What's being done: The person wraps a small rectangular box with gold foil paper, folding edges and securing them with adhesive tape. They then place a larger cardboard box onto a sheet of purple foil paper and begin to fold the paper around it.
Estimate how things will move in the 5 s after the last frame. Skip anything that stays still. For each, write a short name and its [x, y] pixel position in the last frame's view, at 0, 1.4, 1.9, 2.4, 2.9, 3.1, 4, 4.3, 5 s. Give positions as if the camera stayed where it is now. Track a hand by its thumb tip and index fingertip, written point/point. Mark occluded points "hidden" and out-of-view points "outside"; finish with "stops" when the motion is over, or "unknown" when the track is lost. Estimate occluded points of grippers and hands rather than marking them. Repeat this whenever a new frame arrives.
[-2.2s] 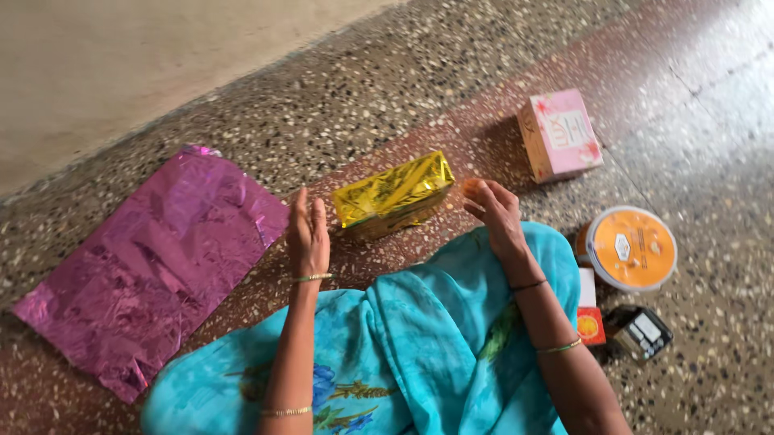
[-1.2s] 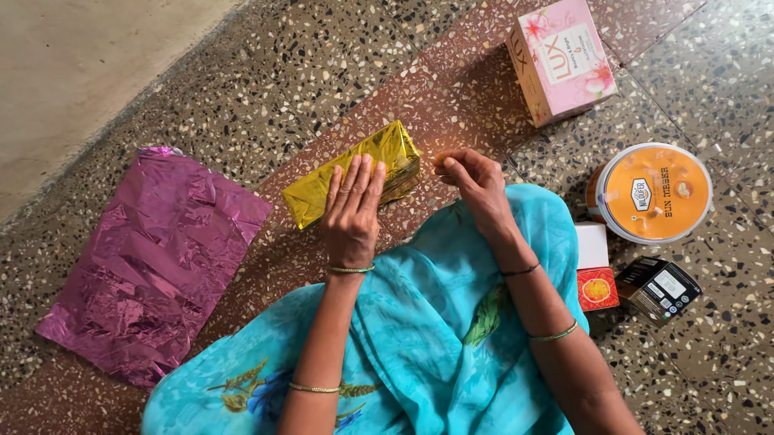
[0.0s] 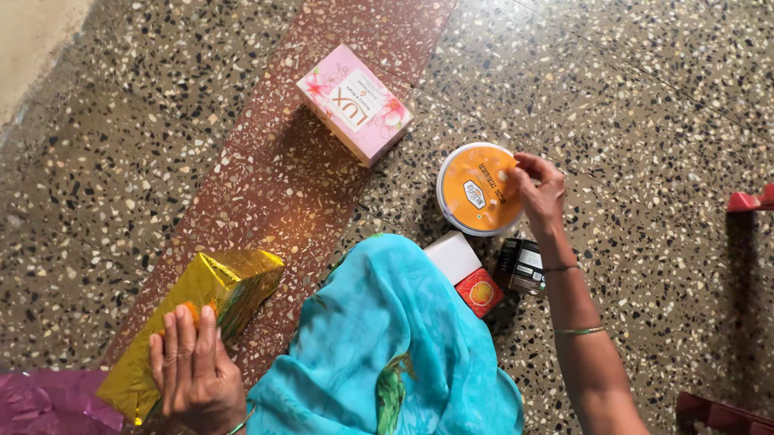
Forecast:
left hand: [211, 323]/[206, 307] [220, 317]/[225, 293] [221, 314]/[225, 292] [221, 312]/[223, 291] [221, 314]/[223, 281] [234, 305]/[219, 285] [241, 299]/[231, 278] [244, 302]/[228, 280] [232, 298]/[228, 287]
right hand: [516, 170]/[518, 157] [466, 156]/[470, 149] [469, 151]/[469, 145] [472, 151]/[475, 152] [471, 161]/[472, 160] [436, 179]/[434, 180] [236, 298]/[224, 300] [233, 295]/[223, 296] [236, 289]/[224, 292]

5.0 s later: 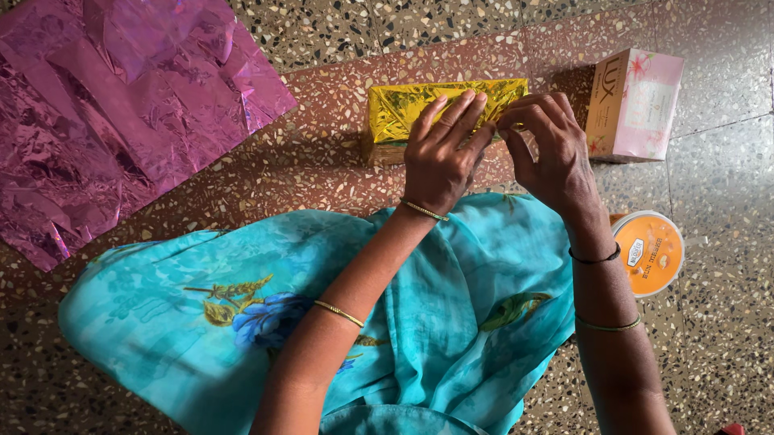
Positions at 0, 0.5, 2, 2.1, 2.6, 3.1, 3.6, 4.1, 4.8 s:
gold foil-wrapped box: [444, 118] [444, 118] [444, 118] [444, 118] [460, 111] [451, 131] [444, 117] [445, 98] [440, 101]
left hand: [484, 133]/[490, 122] [486, 133]/[488, 123] [488, 128]/[493, 85] [450, 94]/[442, 59] [359, 90]/[355, 86] [360, 86]/[388, 101] [384, 114]/[372, 58] [324, 78]/[335, 77] [357, 89]/[337, 67]
right hand: [506, 130]/[507, 123] [503, 125]/[505, 117] [568, 139]/[566, 100] [580, 135]/[582, 102] [551, 115]/[514, 126] [550, 118]/[504, 131] [530, 112]/[498, 113] [506, 121]/[490, 112] [451, 155]/[448, 152]

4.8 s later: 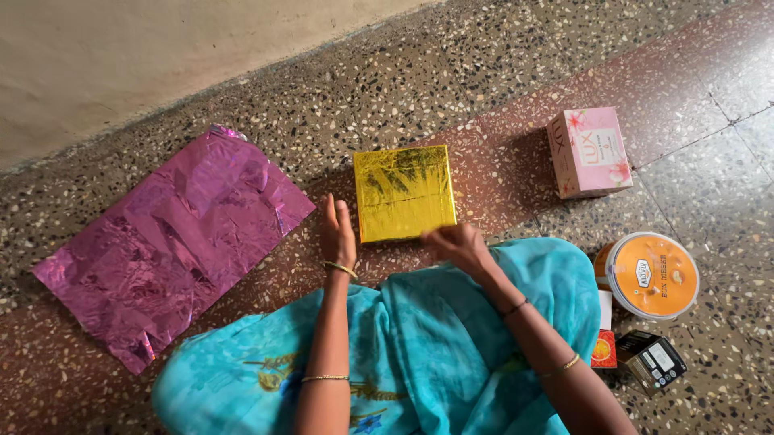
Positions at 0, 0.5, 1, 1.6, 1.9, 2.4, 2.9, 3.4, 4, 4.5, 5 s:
left hand: [344, 203]/[332, 192] [410, 222]/[385, 189] [419, 216]/[402, 179] [385, 185]/[358, 160] [396, 208]/[373, 178] [386, 211]/[370, 181] [383, 205]/[361, 178] [355, 203]/[350, 198] [364, 220]/[364, 217] [356, 226]/[361, 228] [365, 226]/[372, 228]
right hand: [428, 233]/[429, 231] [403, 241]/[425, 195] [411, 233]/[440, 194] [404, 234]/[441, 195] [405, 229]/[440, 192] [372, 199]/[388, 167] [473, 174]/[484, 162] [454, 218]/[458, 206] [455, 204]/[450, 211] [477, 197]/[470, 214] [467, 198]/[463, 223]

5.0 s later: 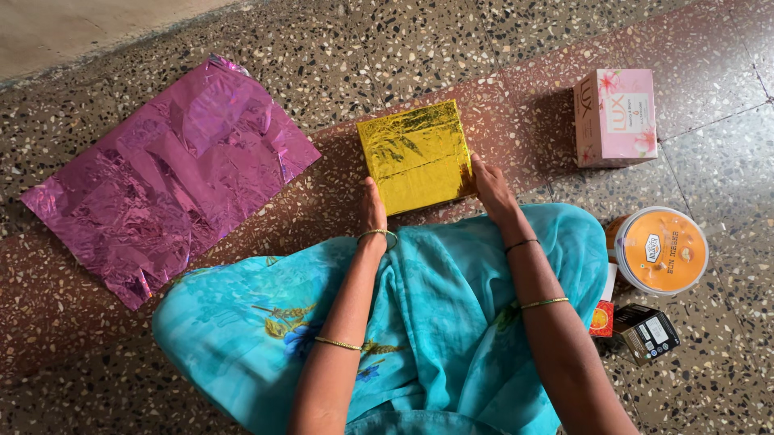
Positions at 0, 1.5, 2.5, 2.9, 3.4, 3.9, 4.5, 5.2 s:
gold foil-wrapped box: [416, 158] [414, 171] [411, 177] [412, 172] [411, 174] [410, 167] [410, 174] [407, 162]
left hand: [367, 180]/[374, 182] [345, 160]/[348, 150] [335, 157]/[337, 143] [349, 156]/[352, 140] [352, 156]/[353, 142] [356, 160]/[352, 143] [351, 159]/[349, 143] [355, 179]/[360, 171]
right hand: [476, 156]/[469, 183] [488, 135]/[473, 143] [492, 124]/[470, 120] [478, 121]/[456, 113] [474, 128]/[449, 124] [478, 128]/[458, 122] [474, 129]/[455, 129] [470, 145]/[441, 159]

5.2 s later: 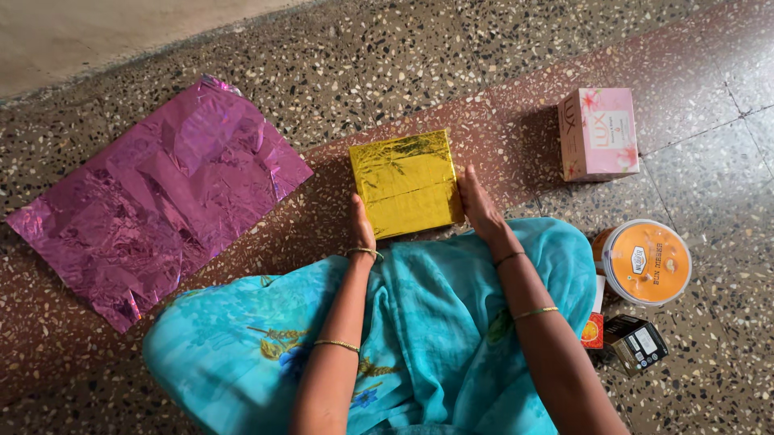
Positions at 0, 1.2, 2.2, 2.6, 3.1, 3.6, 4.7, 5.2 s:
gold foil-wrapped box: [406, 184] [402, 166] [399, 170] [399, 170] [399, 170] [399, 170] [443, 103] [435, 92]
left hand: [354, 200]/[358, 190] [358, 195]/[353, 192] [376, 176]/[342, 155] [428, 175]/[417, 142] [329, 178]/[305, 171] [339, 258]/[320, 233] [348, 265]/[332, 240] [356, 268]/[340, 241]
right hand: [469, 168]/[440, 180] [465, 173]/[457, 202] [420, 222]/[446, 178] [420, 223]/[446, 179] [421, 214]/[432, 175] [381, 228]/[359, 204] [429, 188]/[424, 164] [428, 189]/[426, 175]

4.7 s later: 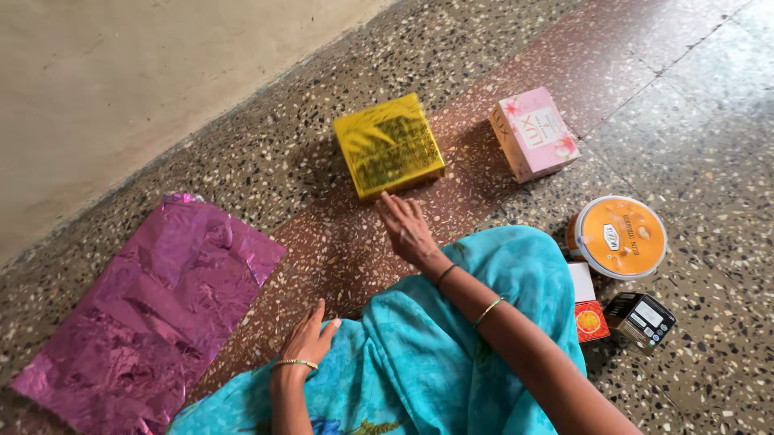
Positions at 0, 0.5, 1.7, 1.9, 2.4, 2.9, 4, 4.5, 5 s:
gold foil-wrapped box: [388, 146] [383, 136] [383, 136] [383, 136] hidden hidden [418, 117] [471, 96] [430, 95]
long brown cardboard box: hidden hidden hidden hidden outside outside outside [313, 271] [400, 260]
left hand: [337, 321]/[319, 300] [345, 322]/[326, 299] [354, 308]/[337, 290] [354, 305]/[335, 282] outside outside outside [338, 324]/[299, 258] [428, 290]/[398, 233]
right hand: [392, 228]/[381, 208] [395, 228]/[389, 216] [392, 241]/[376, 232] [389, 245]/[379, 236] [434, 248]/[428, 233] [384, 294]/[374, 285] [426, 182]/[402, 164] [463, 164]/[451, 134] [496, 176]/[494, 169]

